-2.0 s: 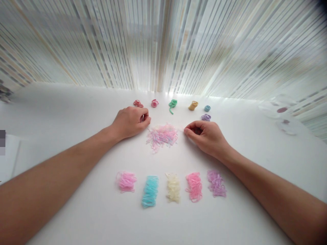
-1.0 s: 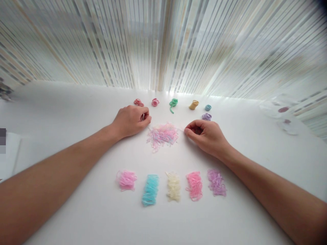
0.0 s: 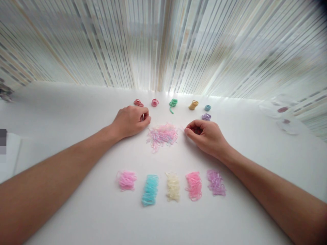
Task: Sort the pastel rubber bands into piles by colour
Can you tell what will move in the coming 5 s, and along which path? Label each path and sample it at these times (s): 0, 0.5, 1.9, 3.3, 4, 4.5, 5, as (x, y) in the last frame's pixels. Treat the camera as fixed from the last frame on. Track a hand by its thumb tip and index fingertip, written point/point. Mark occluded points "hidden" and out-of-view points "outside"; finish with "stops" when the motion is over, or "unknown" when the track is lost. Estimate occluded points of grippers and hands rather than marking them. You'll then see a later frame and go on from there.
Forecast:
pink rubber band: (182, 130) (182, 130) (181, 134) (182, 132) (181, 134) (181, 134) (180, 142)
right hand: (186, 131)/(186, 134) (187, 130)/(187, 134) (186, 135)/(185, 137) (190, 133)/(187, 133) (185, 141)/(184, 137) (183, 136)/(184, 137) (181, 140)/(185, 143)

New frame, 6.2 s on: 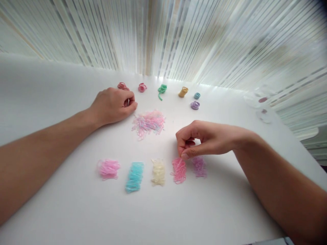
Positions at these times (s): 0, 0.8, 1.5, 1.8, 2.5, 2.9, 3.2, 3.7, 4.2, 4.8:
right hand: (182, 160)/(186, 160) (171, 122)/(174, 123) (173, 118)/(170, 115) (171, 120)/(165, 116) (168, 122)/(166, 122) (169, 122)/(168, 125) (171, 119)/(171, 122) (171, 118)/(173, 122) (172, 122)/(172, 123) (172, 123)/(171, 124)

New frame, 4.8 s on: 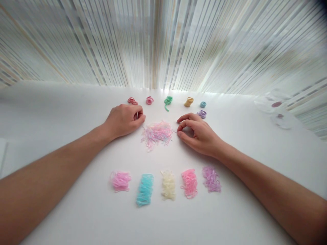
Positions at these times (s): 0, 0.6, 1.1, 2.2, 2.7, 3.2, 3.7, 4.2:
lilac rubber band: (175, 131) (175, 129) (181, 130) (211, 166) (210, 169) hidden hidden hidden
right hand: (180, 133)/(178, 134) (179, 130)/(179, 132) (184, 132)/(188, 134) (213, 166)/(218, 169) (217, 171)/(217, 167) (182, 135)/(185, 134) (178, 133)/(179, 132) (177, 133)/(174, 134)

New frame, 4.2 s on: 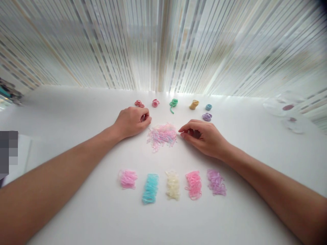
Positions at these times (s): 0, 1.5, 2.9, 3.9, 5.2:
pink rubber band: (177, 134) (186, 152) (195, 174) hidden hidden
right hand: (182, 135)/(180, 135) (195, 154)/(195, 154) (204, 174)/(200, 177) (186, 137)/(186, 137) (180, 135)/(177, 138)

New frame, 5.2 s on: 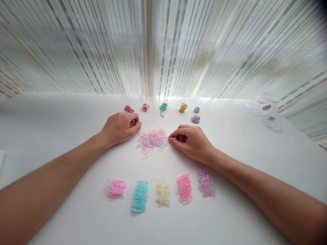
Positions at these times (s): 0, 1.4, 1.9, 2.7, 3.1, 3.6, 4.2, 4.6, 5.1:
lilac rubber band: (167, 140) (172, 138) (172, 139) (211, 157) (209, 171) (209, 174) hidden hidden hidden
right hand: (171, 139)/(168, 142) (179, 138)/(178, 140) (178, 140)/(179, 143) (212, 156)/(218, 162) (216, 171)/(219, 177) (219, 174)/(219, 179) (217, 149)/(216, 150) (189, 126)/(191, 126) (173, 134)/(173, 134)

